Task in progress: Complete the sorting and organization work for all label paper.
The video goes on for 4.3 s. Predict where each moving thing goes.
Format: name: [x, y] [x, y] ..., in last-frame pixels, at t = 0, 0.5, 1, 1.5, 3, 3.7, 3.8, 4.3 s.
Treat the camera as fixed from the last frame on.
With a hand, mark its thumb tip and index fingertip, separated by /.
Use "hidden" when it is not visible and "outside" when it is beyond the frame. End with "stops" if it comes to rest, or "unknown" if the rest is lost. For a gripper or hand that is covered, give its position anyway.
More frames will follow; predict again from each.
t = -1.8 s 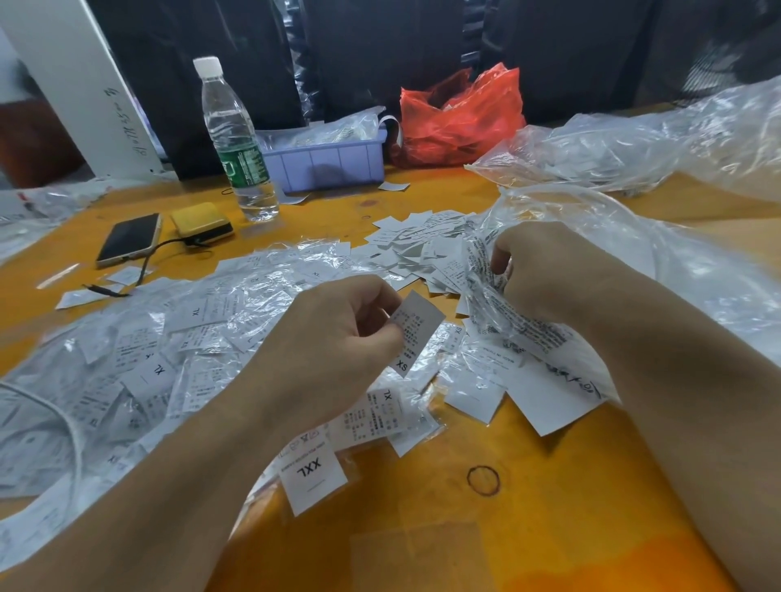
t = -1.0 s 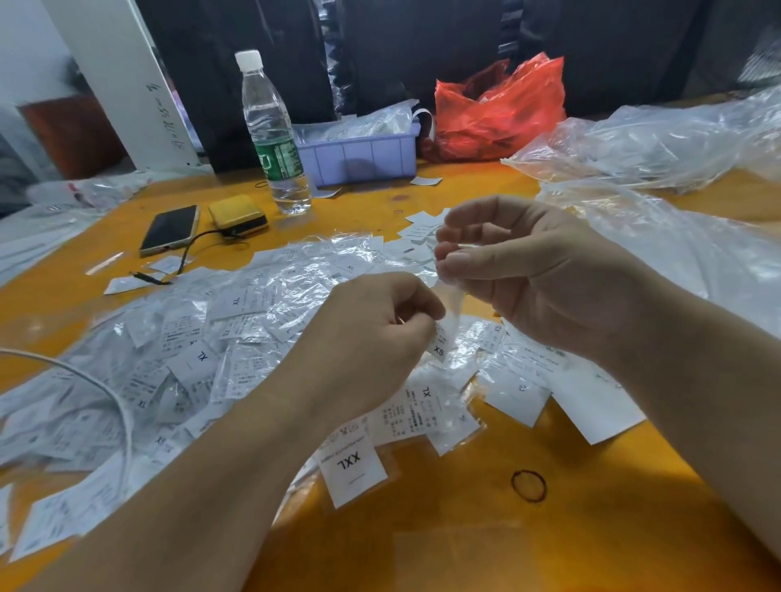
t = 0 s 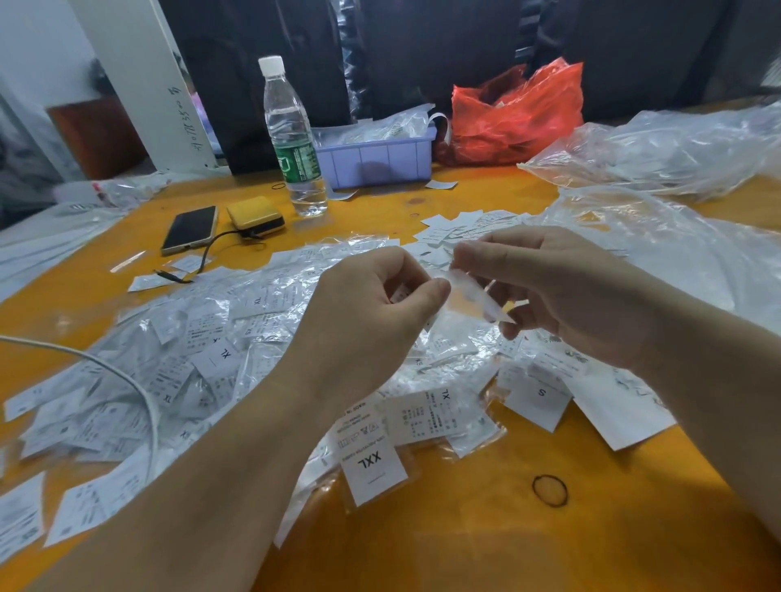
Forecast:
white XS size label: [449, 328] [446, 320] [416, 313] [435, 316] [486, 233] [485, 244] [484, 244] [471, 255]
small clear plastic sleeve: [477, 295] [455, 300] [448, 299] [446, 291] [435, 287] [433, 289] [434, 290] [431, 295]
left hand: [451, 278]/[437, 301] [461, 283]/[451, 310] [446, 287]/[431, 313] [442, 281]/[448, 297] [421, 274]/[427, 294] [420, 254]/[422, 300] stops
right hand: [453, 267]/[443, 288] [455, 280]/[449, 311] [445, 297]/[454, 305] [445, 302]/[456, 311] [488, 245]/[487, 230] [476, 264]/[482, 254] [472, 264]/[480, 254] [461, 281]/[462, 264]

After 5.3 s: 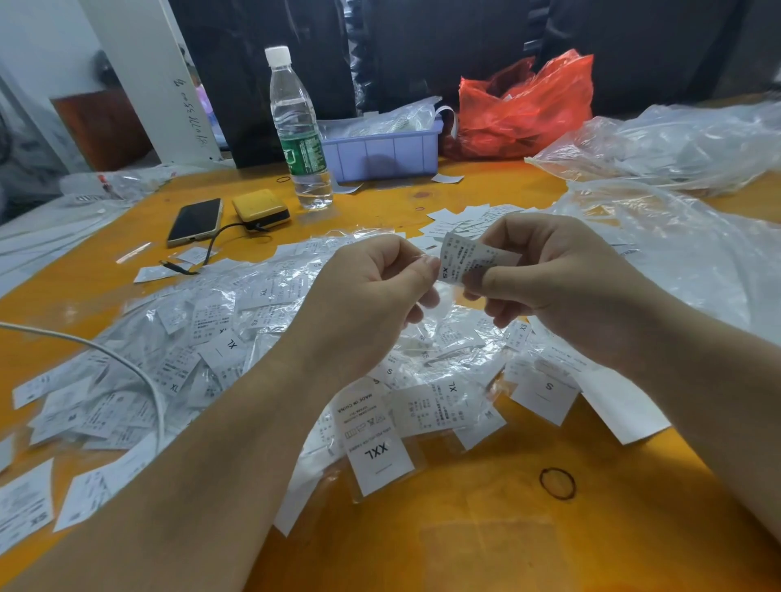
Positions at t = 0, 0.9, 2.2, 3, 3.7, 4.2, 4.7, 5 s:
white XS size label: [477, 261] [491, 243] [487, 252] [488, 260] [478, 288] [487, 257] [493, 246] [485, 257]
left hand: [432, 257]/[438, 278] [433, 255]/[433, 280] [429, 264]/[439, 282] [440, 261]/[440, 286] [436, 257]/[439, 279] [443, 262]/[439, 280] [452, 273]/[441, 276] [453, 275]/[440, 277]
right hand: [467, 286]/[466, 274] [479, 269]/[480, 257] [475, 263]/[461, 261] [481, 275]/[467, 276] [464, 297]/[452, 304] [472, 268]/[460, 275] [480, 255]/[465, 259] [468, 269]/[459, 275]

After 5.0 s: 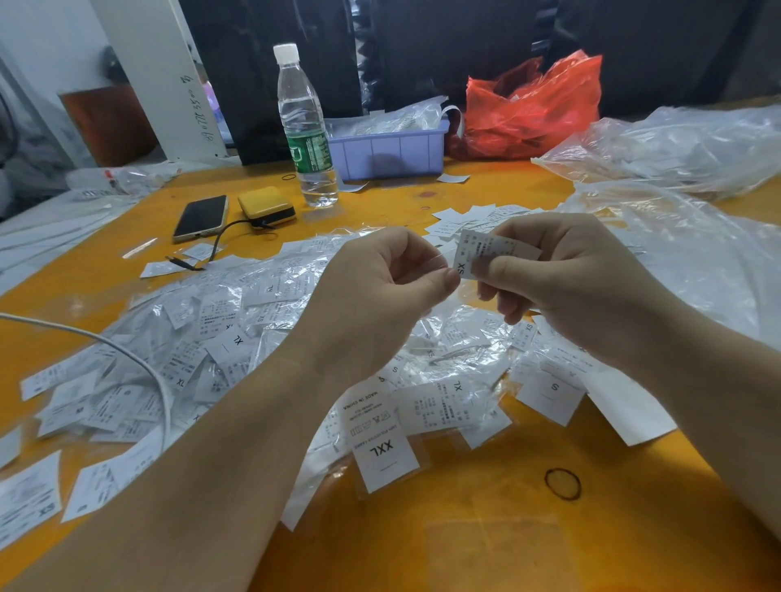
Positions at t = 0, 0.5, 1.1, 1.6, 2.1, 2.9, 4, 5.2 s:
white XS size label: [493, 256] [479, 283] [456, 286] [446, 299] [436, 310] [429, 346] hidden [463, 377]
small clear plastic sleeve: [449, 290] [446, 281] [444, 288] [443, 299] [436, 308] [430, 340] hidden [467, 376]
left hand: [461, 274]/[447, 276] [456, 261]/[448, 271] [455, 257]/[449, 277] [459, 264]/[453, 279] [450, 254]/[450, 283] [434, 284]/[430, 287] [484, 331]/[484, 327] [494, 345]/[490, 333]
right hand: [476, 268]/[467, 275] [467, 293]/[459, 300] [473, 280]/[473, 280] [470, 278]/[466, 281] [450, 279]/[464, 305] [482, 268]/[484, 276] [612, 327]/[584, 337] [603, 305]/[564, 281]

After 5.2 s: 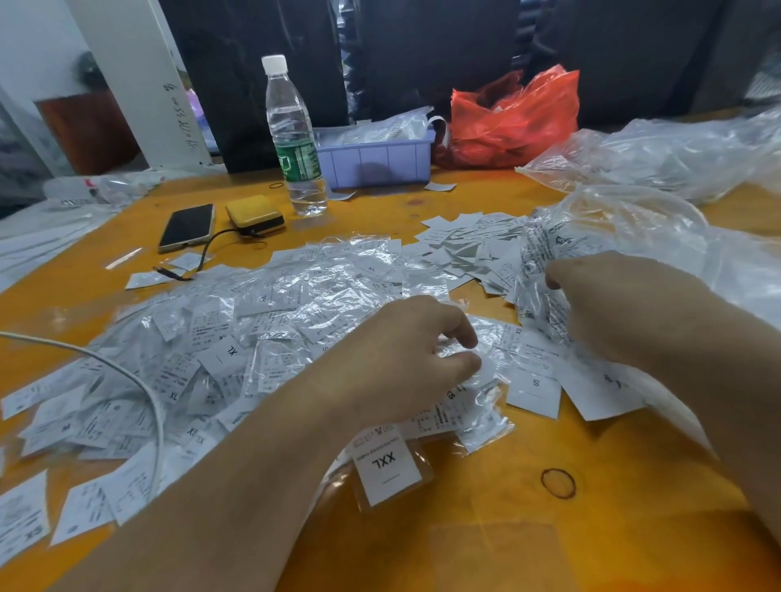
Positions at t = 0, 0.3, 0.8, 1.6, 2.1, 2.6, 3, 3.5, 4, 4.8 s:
small clear plastic sleeve: hidden hidden hidden [475, 277] [454, 282] [432, 280] [423, 280] [423, 284] [424, 291] [420, 292]
left hand: [487, 350]/[483, 339] [489, 353]/[484, 343] [484, 348]/[485, 336] [510, 291]/[485, 272] [437, 288]/[451, 299] [443, 272]/[429, 293] [434, 279]/[419, 292] [429, 291]/[418, 302] [433, 294]/[420, 306] [439, 291]/[430, 295]
right hand: [589, 309]/[551, 286] [586, 293]/[563, 289] [588, 272]/[567, 272] [466, 277]/[453, 279] [463, 292]/[453, 282] [500, 287]/[477, 289] [512, 290]/[486, 296] [511, 308]/[487, 270] [508, 286]/[478, 266] [535, 264]/[509, 275]

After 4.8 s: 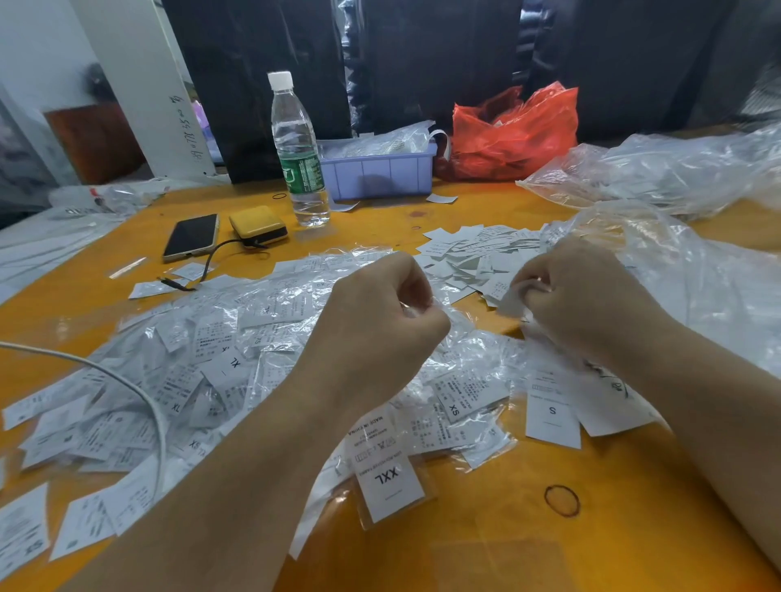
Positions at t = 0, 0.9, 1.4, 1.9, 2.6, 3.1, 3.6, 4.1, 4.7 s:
small clear plastic sleeve: [423, 306] [449, 308] [445, 269] [448, 285] [458, 315] [456, 318] [455, 325] [460, 334] [452, 322]
white printed paper label: [517, 299] [474, 332] [472, 324] [481, 293] [481, 267] [480, 274] [477, 281] [476, 285] [479, 295]
left hand: [442, 305]/[433, 309] [467, 308]/[472, 309] [461, 288]/[448, 255] [443, 282]/[454, 282] [469, 304]/[465, 300] [469, 300]/[467, 289] [472, 317]/[471, 296] [480, 328]/[474, 302] [468, 304]/[464, 294]
right hand: [537, 278]/[510, 288] [460, 308]/[449, 308] [465, 304]/[455, 309] [477, 291]/[467, 280] [481, 282]/[474, 260] [476, 291]/[469, 272] [479, 292]/[466, 280] [476, 293]/[463, 283] [486, 298]/[473, 293]

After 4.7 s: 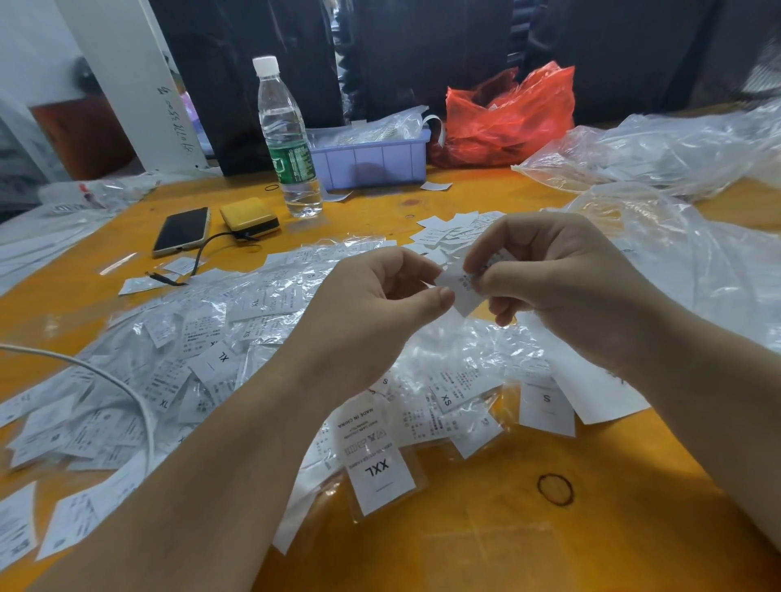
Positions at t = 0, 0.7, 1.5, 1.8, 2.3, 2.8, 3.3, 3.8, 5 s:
white printed paper label: [470, 282] [468, 292] [491, 231] [465, 261] [478, 245] [467, 255] [480, 235] [474, 242] [489, 293]
left hand: [459, 291]/[454, 281] [441, 291]/[450, 275] [442, 288]/[445, 300] [446, 285]/[445, 295] [468, 290]/[444, 307] [458, 279]/[444, 293] [457, 285]/[452, 292] [459, 287]/[453, 294] [455, 302]/[457, 309]
right hand: [477, 285]/[464, 280] [459, 270]/[461, 284] [492, 235]/[489, 221] [470, 269]/[460, 257] [477, 248]/[471, 240] [472, 271]/[464, 252] [481, 243]/[478, 228] [474, 250]/[473, 238] [467, 303]/[440, 285]

